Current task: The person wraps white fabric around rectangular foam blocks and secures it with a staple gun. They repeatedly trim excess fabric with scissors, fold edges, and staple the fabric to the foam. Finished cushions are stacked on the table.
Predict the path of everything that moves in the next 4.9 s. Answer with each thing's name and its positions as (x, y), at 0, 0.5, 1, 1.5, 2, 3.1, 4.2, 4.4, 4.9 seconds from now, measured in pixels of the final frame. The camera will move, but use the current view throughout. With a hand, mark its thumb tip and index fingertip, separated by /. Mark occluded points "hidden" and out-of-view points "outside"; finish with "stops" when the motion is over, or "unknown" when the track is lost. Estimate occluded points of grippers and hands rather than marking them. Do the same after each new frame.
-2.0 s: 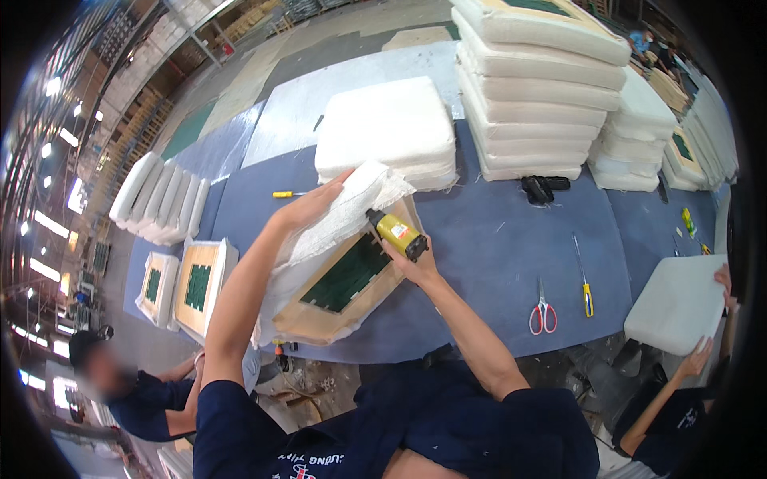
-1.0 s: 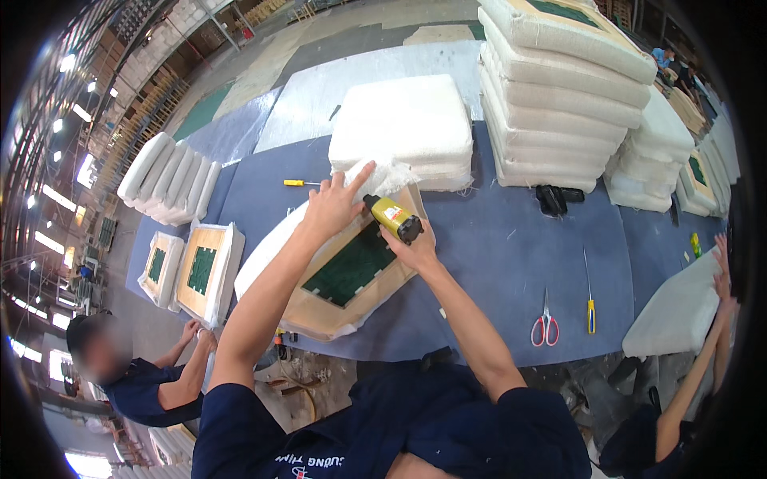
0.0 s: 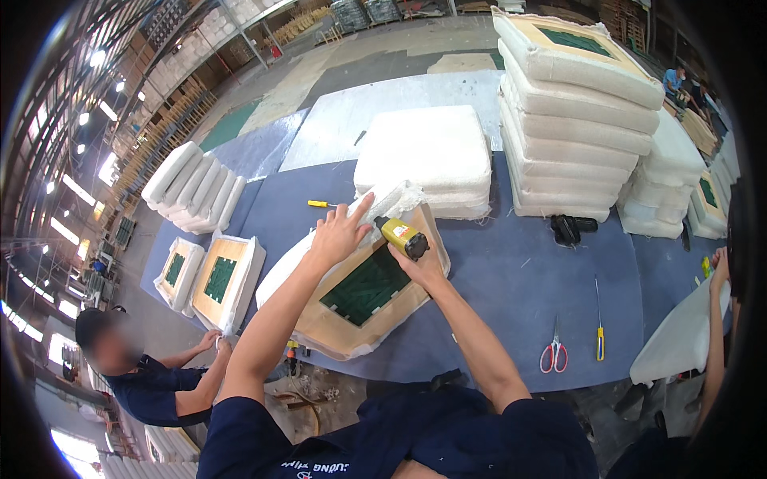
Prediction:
white fabric-covered seat cushion with wooden base: (355, 273) (354, 276) (355, 273) (353, 274) (354, 277) (404, 289) (353, 278) (349, 279) (354, 285)
yellow and black pneumatic staple gun: (403, 237) (390, 249) (391, 248) (388, 254) (378, 269) (534, 342) (369, 309) (368, 304) (393, 268)
left hand: (366, 229)/(369, 196) (362, 243)/(367, 196) (346, 218)/(348, 199) (356, 244)/(358, 204) (348, 259)/(359, 207) (393, 337)/(386, 274) (335, 251)/(332, 227) (342, 261)/(335, 228) (353, 266)/(351, 225)
right hand: (388, 248)/(395, 246) (379, 259)/(387, 259) (380, 261)/(388, 257) (375, 267)/(382, 264) (368, 281)/(377, 273) (523, 336)/(540, 331) (365, 322)/(365, 308) (368, 320)/(368, 303) (383, 283)/(385, 267)

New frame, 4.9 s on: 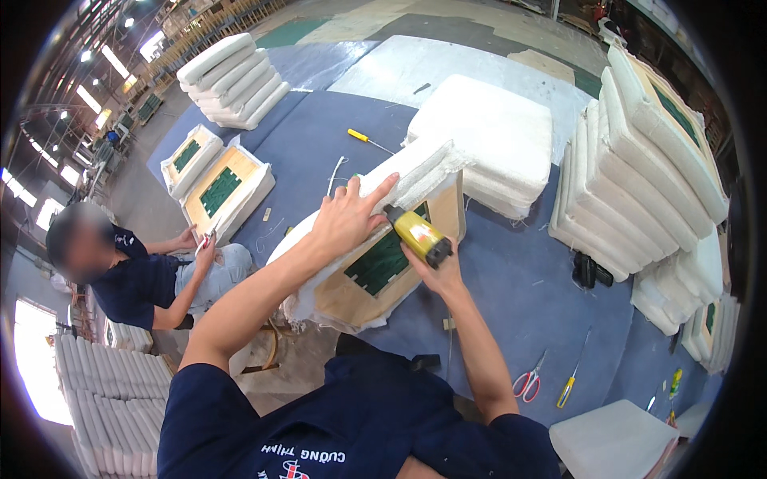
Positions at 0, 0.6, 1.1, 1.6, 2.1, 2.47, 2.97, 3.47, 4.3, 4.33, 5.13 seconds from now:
yellow and black pneumatic staple gun: (419, 237) (403, 256) (395, 257) (400, 243) (390, 259) (386, 249) (381, 259) (371, 252) (360, 272) (363, 274) (354, 289)
left hand: (380, 219)/(395, 175) (365, 209)/(375, 168) (362, 214)/(370, 177) (364, 229)/(379, 184) (335, 203)/(341, 180) (346, 229)/(355, 190) (341, 240)/(357, 192) (326, 220)/(328, 190) (332, 266)/(345, 205) (333, 270)/(345, 206) (315, 269)/(331, 217)
right hand: (404, 248)/(412, 233) (392, 265)/(398, 251) (384, 268)/(388, 258) (388, 255)/(393, 248) (375, 263)/(380, 254) (376, 261)/(381, 251) (367, 269)/(372, 256) (361, 266)/(367, 253) (352, 286)/(360, 275) (353, 286)/(361, 276) (347, 303)/(355, 289)

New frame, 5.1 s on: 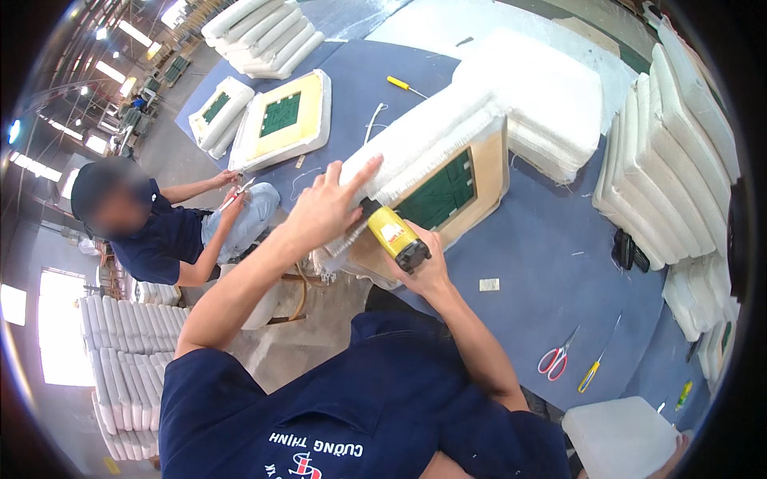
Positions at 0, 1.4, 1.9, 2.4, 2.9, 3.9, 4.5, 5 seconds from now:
white fabric-covered seat cushion with wooden base: (413, 182) (414, 177) (415, 177) (448, 206) (481, 244) (456, 238) (458, 230) (459, 239)
yellow and black pneumatic staple gun: (395, 236) (380, 255) (389, 266) (552, 316) stops
left hand: (352, 213)/(373, 157) (335, 232)/(353, 167) (345, 249)/(346, 166) (390, 261)/(382, 189) (420, 227)/(428, 239) (398, 220)/(382, 229) stops
right hand: (386, 251)/(395, 236) (371, 274)/(378, 250) (386, 286)/(385, 255) (528, 312)/(545, 302) (470, 270)/(545, 244) (513, 260)/(535, 257) (528, 223)/(537, 230) (527, 222)/(538, 228)

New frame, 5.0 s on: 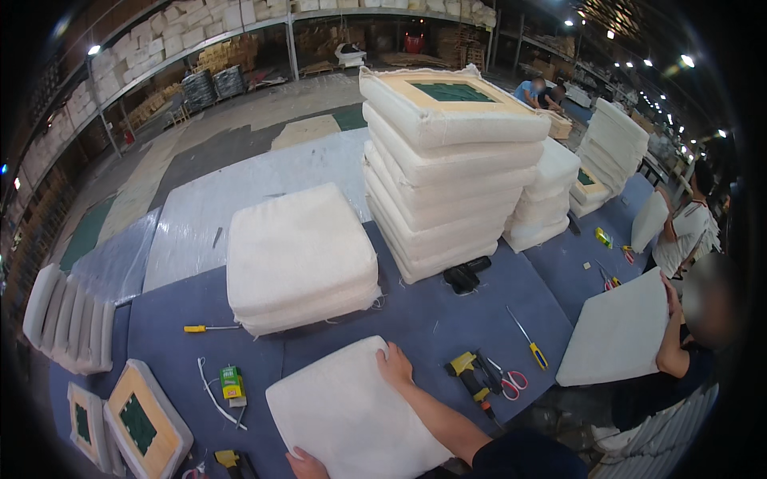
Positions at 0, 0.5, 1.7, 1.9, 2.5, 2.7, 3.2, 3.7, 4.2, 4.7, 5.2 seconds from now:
white fabric-covered seat cushion with wooden base: (351, 413) (354, 419) outside (389, 478) (387, 476) (387, 475) outside (384, 475) stops
left hand: (298, 446)/(296, 454) (292, 443)/(289, 449) outside outside outside outside outside outside stops
right hand: (380, 351)/(391, 343) (420, 397)/(420, 395) outside/(341, 469) outside (375, 434)/(369, 404) (338, 452)/(331, 421) outside (319, 447)/(316, 428) (347, 424)/(347, 409) (336, 441)/(338, 413) outside

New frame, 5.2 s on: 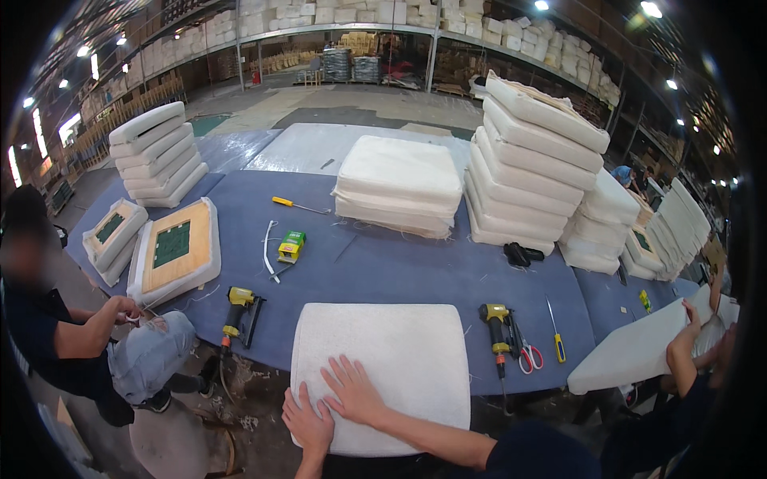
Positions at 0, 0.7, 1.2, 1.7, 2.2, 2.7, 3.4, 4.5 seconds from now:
white fabric-covered seat cushion with wooden base: (381, 377) (382, 376) (379, 374) (382, 374) (381, 375) (352, 362) (413, 377) (372, 380)
left hand: (322, 405)/(302, 386) (323, 403)/(303, 385) (321, 400)/(301, 381) (318, 405)/(301, 383) (270, 418)/(267, 390) (213, 362)/(210, 336) (416, 393)/(439, 327) (442, 391)/(474, 334)
right hand: (328, 398)/(327, 370) (408, 345)/(418, 318) (356, 339)/(363, 313) (395, 454)/(387, 429) (463, 381)/(465, 359) (485, 332)/(480, 293) (503, 379)/(469, 389) (498, 361)/(473, 340)

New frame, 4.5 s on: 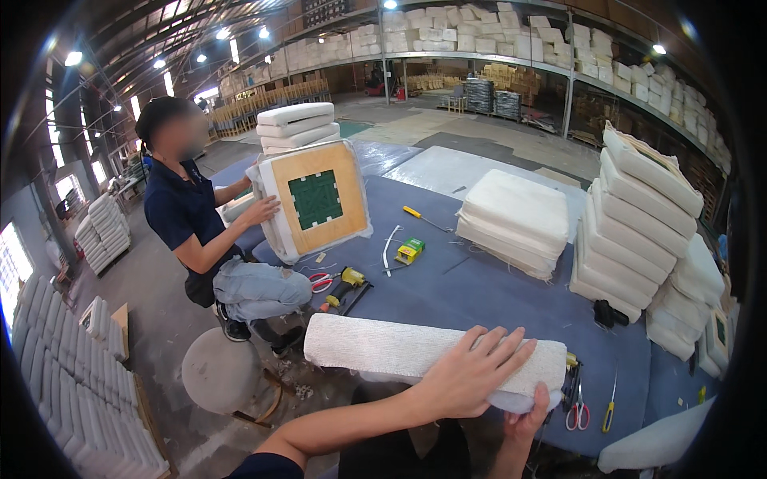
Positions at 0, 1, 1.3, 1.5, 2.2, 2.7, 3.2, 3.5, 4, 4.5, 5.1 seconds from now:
white fabric-covered seat cushion with wooden base: (434, 359) (431, 368) (461, 356) (452, 352) (465, 378) (434, 363) (460, 325) (485, 320) (478, 324) (485, 328) (495, 331)
left hand: (485, 387)/(528, 338) (428, 422)/(450, 406) (299, 376)/(309, 371) (261, 351)/(266, 352) (301, 371)/(303, 371) (347, 397)/(341, 377) (450, 347)/(484, 286) (486, 350)/(538, 293) (476, 350)/(540, 329) (530, 353)/(541, 300) (498, 343)/(501, 282)
right hand: (545, 385)/(532, 361) (565, 358)/(557, 346) (584, 348)/(580, 335) (571, 331)/(571, 323) (582, 342)/(578, 332) (555, 363)/(543, 343) (527, 353)/(520, 338) (527, 365)/(515, 365) (519, 360)/(533, 341) (510, 363)/(528, 351) (457, 358)/(486, 342)

